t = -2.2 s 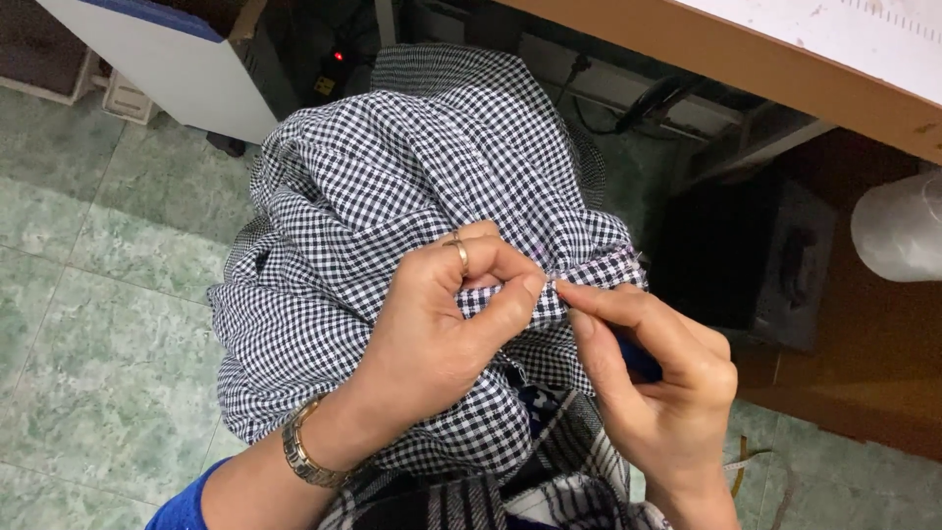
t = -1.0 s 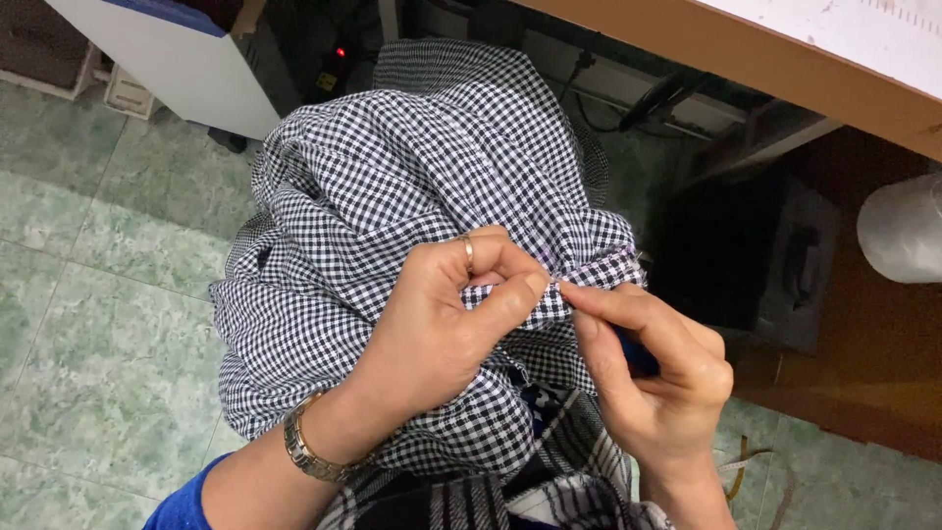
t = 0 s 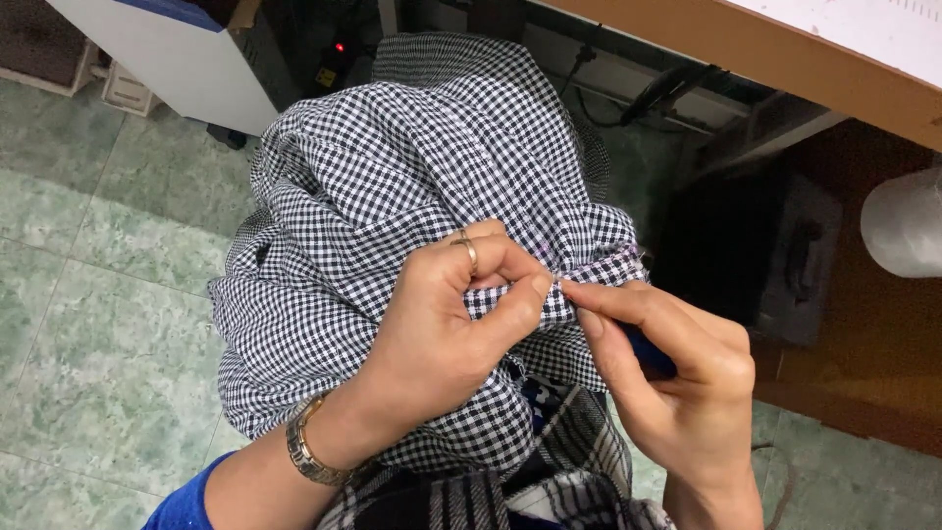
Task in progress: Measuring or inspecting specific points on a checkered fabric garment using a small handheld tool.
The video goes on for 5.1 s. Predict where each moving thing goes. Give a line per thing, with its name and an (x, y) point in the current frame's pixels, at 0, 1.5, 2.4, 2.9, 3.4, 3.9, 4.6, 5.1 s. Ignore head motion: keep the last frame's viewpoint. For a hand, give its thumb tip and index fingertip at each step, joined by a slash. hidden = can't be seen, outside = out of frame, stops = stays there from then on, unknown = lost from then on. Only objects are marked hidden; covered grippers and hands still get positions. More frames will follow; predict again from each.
right hand: (586, 311)/(569, 293) (585, 309)/(572, 290) (586, 307)/(573, 289) (585, 303)/(578, 289) (590, 301)/(579, 282) (593, 304)/(576, 284) (601, 300)/(581, 285) (605, 306)/(584, 282)

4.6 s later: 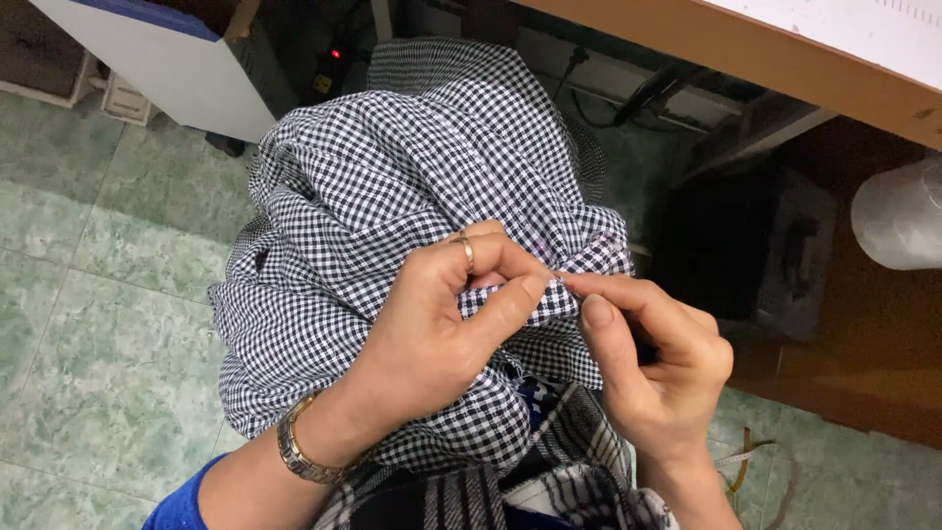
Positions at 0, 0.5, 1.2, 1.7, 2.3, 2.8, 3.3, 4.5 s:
blue-handled seam ripper: (640, 343) (648, 345) (645, 343) (642, 349) (656, 326) (668, 305) (676, 306) (664, 323)
right hand: (592, 298)/(573, 284) (595, 303)/(575, 280) (591, 301)/(571, 281) (591, 293)/(575, 279) (612, 286)/(568, 272) (624, 282)/(633, 267) (594, 277)/(608, 283) (606, 292)/(623, 304)

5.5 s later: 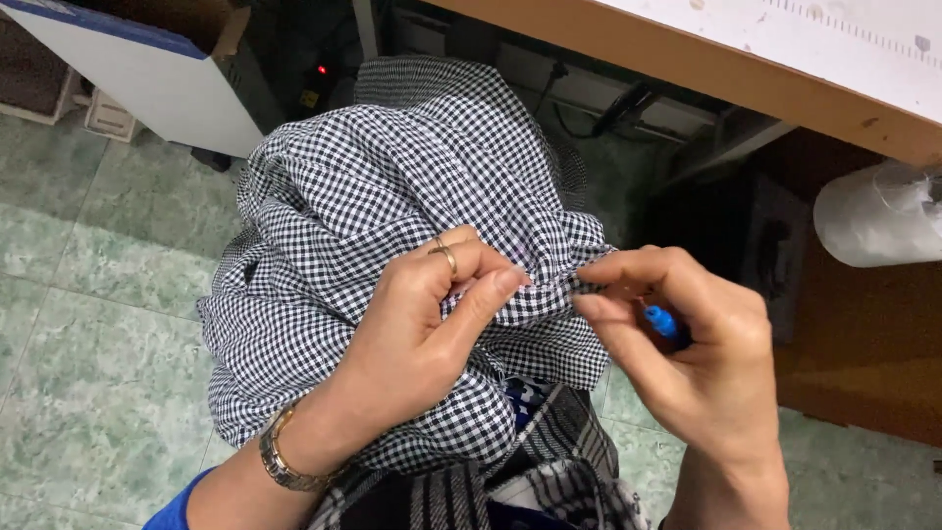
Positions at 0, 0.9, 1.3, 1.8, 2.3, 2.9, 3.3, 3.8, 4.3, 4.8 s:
blue-handled seam ripper: (661, 319) (623, 316) (683, 296) (678, 315) (622, 324) (619, 327) (560, 356) (695, 316) (652, 340) (638, 381)
left hand: (518, 275)/(522, 298) (519, 276)/(522, 302) (517, 278)/(522, 300) (517, 275)/(525, 300) (519, 273)/(526, 298) (520, 273)/(530, 289) (511, 276)/(518, 303) (519, 273)/(525, 298) (530, 291)/(530, 298) (531, 302)/(513, 330)
right hand: (580, 303)/(587, 277) (558, 293)/(575, 308) (634, 270)/(652, 292) (581, 294)/(596, 301) (562, 312)/(579, 323) (569, 305)/(576, 318) (546, 323)/(540, 311) (624, 303)/(624, 257) (590, 305)/(589, 292) (590, 339)/(571, 307)

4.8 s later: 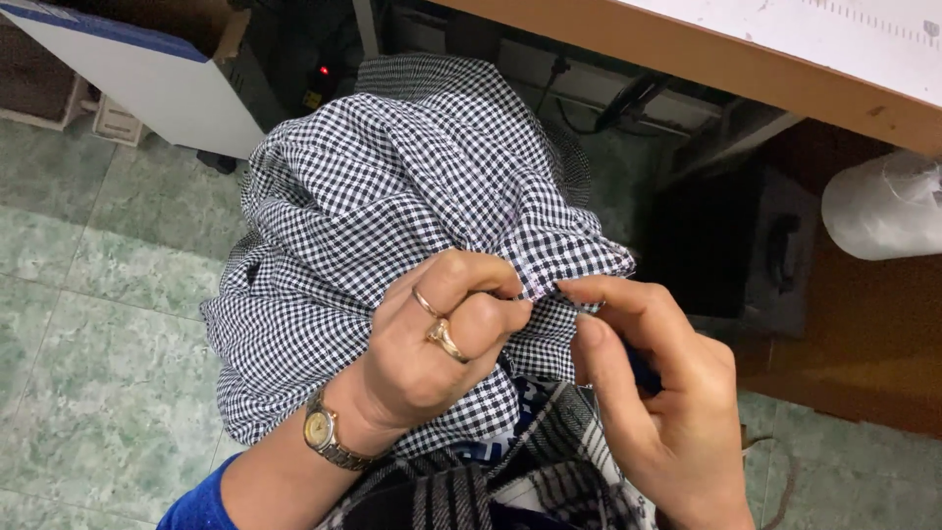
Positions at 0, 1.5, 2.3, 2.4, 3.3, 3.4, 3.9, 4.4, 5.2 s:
blue-handled seam ripper: (637, 367) (635, 370) (631, 366) (633, 370) (626, 369) (626, 367) (626, 366) (626, 362) (610, 358)
left hand: (527, 287)/(510, 316) (523, 287)/(499, 322) (517, 286)/(502, 315) (516, 285)/(498, 317) (511, 283)/(493, 319) (514, 282)/(495, 318) (513, 283)/(492, 316) (508, 278)/(492, 310) (502, 275)/(492, 304)
right hand: (588, 325)/(569, 293) (574, 330)/(568, 296) (573, 318)/(562, 292) (573, 320)/(562, 290) (564, 324)/(557, 293) (564, 324)/(559, 293) (565, 322)/(558, 292) (567, 314)/(557, 288) (554, 312)/(552, 287)

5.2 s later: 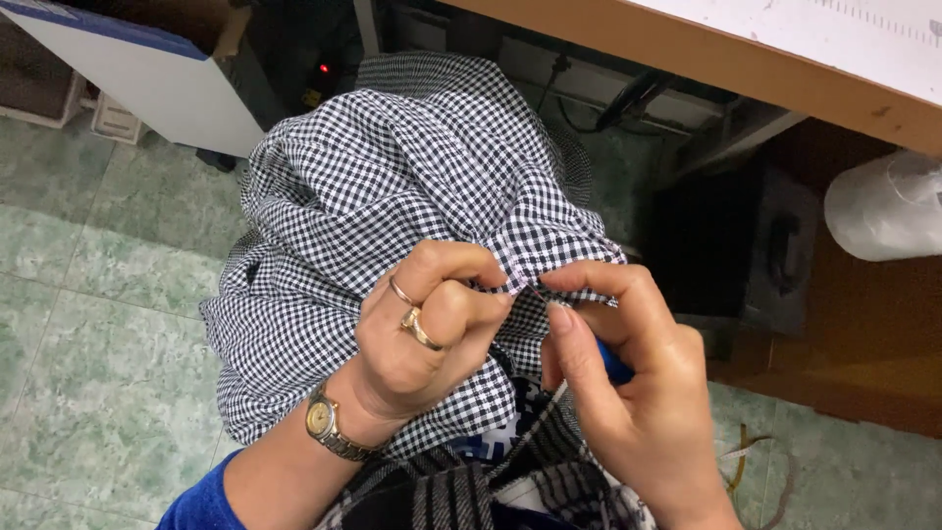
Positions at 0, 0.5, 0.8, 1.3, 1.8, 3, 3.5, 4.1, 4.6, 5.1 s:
black-and-white checkered garment: (395, 231) (386, 222) (384, 224) (383, 225) (383, 225) (376, 222) (372, 227) (376, 232) (374, 234) (393, 224)
blue-handled seam ripper: (611, 361) (617, 362) (609, 359) (612, 354) (610, 358) (598, 350) (599, 347) (642, 278) (640, 280) (747, 245)
left hand: (501, 277)/(492, 306) (505, 263)/(495, 286) (504, 267)/(494, 288) (503, 269)/(496, 292) (500, 265)/(497, 290) (507, 253)/(493, 281) (507, 257)/(500, 283) (512, 258)/(493, 290) (519, 265)/(488, 299) (509, 262)/(482, 289)
right hand: (554, 315)/(552, 289) (561, 307)/(543, 276) (550, 308)/(541, 281) (557, 296)/(547, 278) (550, 308)/(545, 277) (550, 295)/(546, 270) (551, 281)/(552, 270) (553, 305)/(578, 221) (562, 290)/(577, 288) (694, 228)/(707, 242)

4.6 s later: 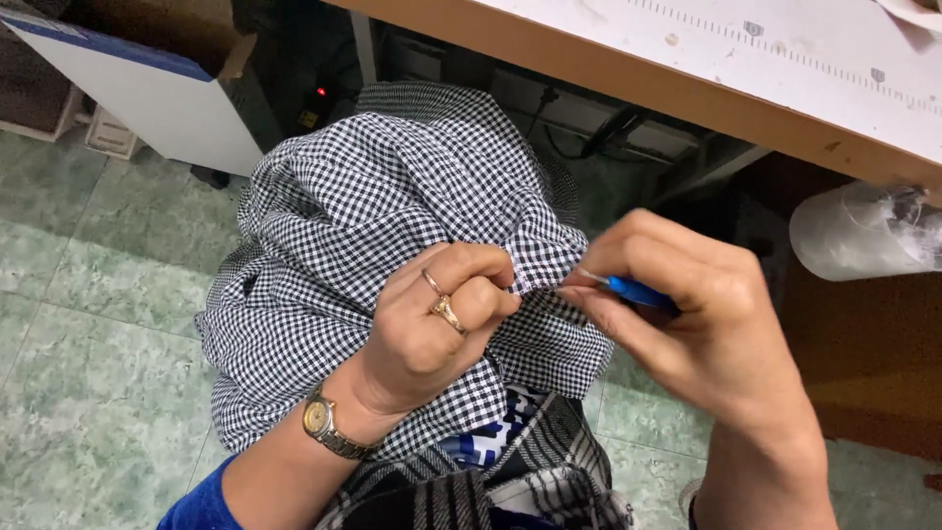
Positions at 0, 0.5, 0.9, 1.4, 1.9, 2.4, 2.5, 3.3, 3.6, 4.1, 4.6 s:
blue-handled seam ripper: (630, 289) (722, 261) (681, 272) (620, 287) (586, 303) (635, 269) (631, 267) (630, 312) (624, 308) (623, 306) (615, 307)
left hand: (522, 275)/(494, 305) (513, 272)/(488, 296) (519, 275)/(493, 305) (522, 277)/(495, 310) (524, 282)/(498, 306) (533, 265)/(530, 239) (540, 269)/(534, 241) (517, 257)/(543, 250) (514, 256)/(543, 255) (516, 257)/(547, 251) (513, 255)/(543, 258)
right hand: (561, 297)/(574, 295) (676, 245)/(687, 258) (547, 318)/(555, 233) (556, 300)/(576, 297) (560, 293)/(554, 303) (556, 302)/(567, 225) (560, 274)/(567, 250) (564, 279)/(548, 239) (561, 276)/(545, 240) (562, 268)/(542, 241) (555, 271)/(538, 240)

